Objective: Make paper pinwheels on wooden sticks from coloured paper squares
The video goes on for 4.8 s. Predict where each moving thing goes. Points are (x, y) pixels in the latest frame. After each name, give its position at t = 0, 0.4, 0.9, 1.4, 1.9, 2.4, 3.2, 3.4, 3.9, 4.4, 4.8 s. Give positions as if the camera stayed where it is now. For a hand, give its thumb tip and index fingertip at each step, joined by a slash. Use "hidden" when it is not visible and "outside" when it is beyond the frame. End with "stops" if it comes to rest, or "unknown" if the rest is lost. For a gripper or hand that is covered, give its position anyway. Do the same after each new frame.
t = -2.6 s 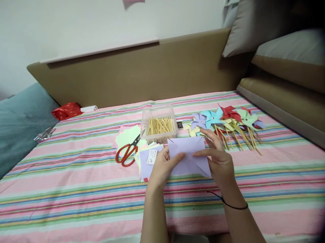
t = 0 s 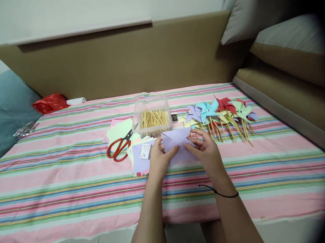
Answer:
purple paper pinwheel sheet: (180, 146) (180, 147) (181, 151) (184, 169) (184, 165) (184, 167) (183, 164) (183, 162) (182, 161) (185, 147) (180, 147)
left hand: (182, 145)/(172, 138) (181, 145)/(172, 139) (163, 137)/(161, 136) (174, 162)/(174, 154) (172, 146)/(172, 137) (180, 166)/(177, 142) (187, 161)/(177, 148) (187, 160)/(176, 148) (185, 159)/(174, 145) (183, 145)/(172, 136) (181, 143)/(166, 136)
right hand: (184, 143)/(190, 132) (182, 144)/(188, 132) (183, 149)/(188, 135) (187, 166)/(184, 148) (186, 160)/(186, 143) (186, 160)/(186, 144) (183, 159)/(184, 145) (182, 158)/(184, 144) (182, 160)/(183, 142) (188, 143)/(196, 133) (183, 143)/(192, 131)

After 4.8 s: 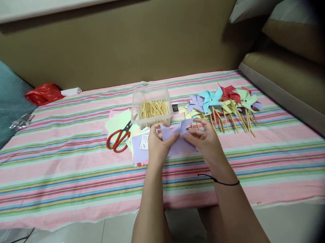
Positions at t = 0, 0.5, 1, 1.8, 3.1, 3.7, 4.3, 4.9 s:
left hand: (182, 133)/(166, 127) (182, 135)/(167, 126) (182, 134)/(167, 125) (181, 134)/(167, 126) (180, 134)/(167, 125) (169, 140)/(174, 141) (177, 140)/(177, 140) (182, 138)/(178, 139)

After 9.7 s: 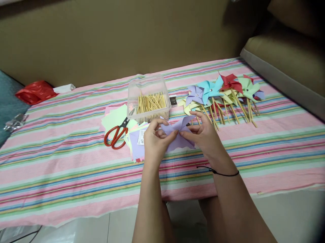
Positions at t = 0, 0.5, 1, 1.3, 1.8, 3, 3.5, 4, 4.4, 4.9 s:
purple paper pinwheel sheet: (179, 133) (179, 138) (168, 130) (163, 125) (167, 123) (174, 125) stops
left hand: (179, 130)/(168, 126) (179, 138)/(164, 122) (167, 128)/(149, 120) (161, 123)/(143, 122) unknown
right hand: (180, 132)/(189, 114) (181, 137)/(185, 118) (193, 118)/(193, 119) (184, 124)/(183, 125) (184, 124)/(185, 123) (179, 125)/(193, 125) (178, 125)/(191, 116) (179, 124)/(193, 117) (179, 125)/(193, 114) (179, 125)/(197, 116)

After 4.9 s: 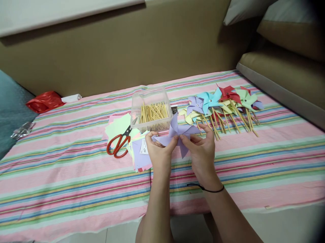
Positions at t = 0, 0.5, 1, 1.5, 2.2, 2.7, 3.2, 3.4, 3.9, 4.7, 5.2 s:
purple paper pinwheel sheet: (179, 135) (179, 135) (181, 137) (180, 143) (178, 144) (164, 139) (168, 139) (168, 138) (168, 138) (173, 139) (173, 139)
small metal pin: hidden hidden hidden hidden hidden hidden hidden (194, 136) (195, 133) (177, 140) (176, 140)
left hand: (177, 135)/(158, 135) (177, 135)/(158, 134) (183, 139)/(164, 132) (182, 145)/(167, 134) (178, 143)/(161, 135) (164, 139)/(147, 135) (169, 139)/(153, 134) (168, 137)/(152, 134) (168, 137)/(151, 134) (173, 139)/(157, 133) (175, 140)/(157, 133)
right hand: (182, 135)/(198, 126) (182, 134)/(197, 124) (184, 135)/(198, 125) (181, 142)/(191, 127) (179, 142)/(188, 127) (189, 137)/(187, 138) unknown

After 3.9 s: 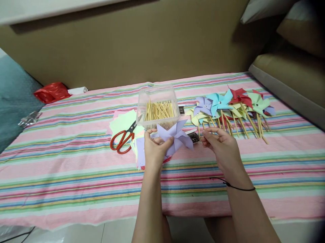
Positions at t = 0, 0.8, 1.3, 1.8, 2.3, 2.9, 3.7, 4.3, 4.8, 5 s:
purple paper pinwheel sheet: (174, 138) (179, 138) (180, 139) (180, 139) (181, 140) (183, 141) (185, 142) (183, 139) (186, 141) (174, 134)
small metal pin: (203, 134) (183, 141) (183, 141) (182, 141) (183, 141) hidden hidden hidden hidden hidden
left hand: (175, 136)/(156, 132) (180, 139)/(163, 132) (182, 140)/(163, 132) (180, 140)/(164, 132) (181, 141)/(165, 132) (185, 142)/(166, 132) (186, 143)/(166, 131) (183, 140)/(163, 130) (189, 141)/(168, 130) (175, 134)/(155, 129)
right hand: (202, 131)/(204, 131) (185, 141)/(184, 140) (185, 140)/(184, 141) (185, 140)/(184, 142) (185, 141)/(187, 142) (185, 143)/(200, 119) (187, 141)/(203, 119) (188, 141)/(205, 116) (187, 141)/(200, 122) (195, 135)/(201, 125)

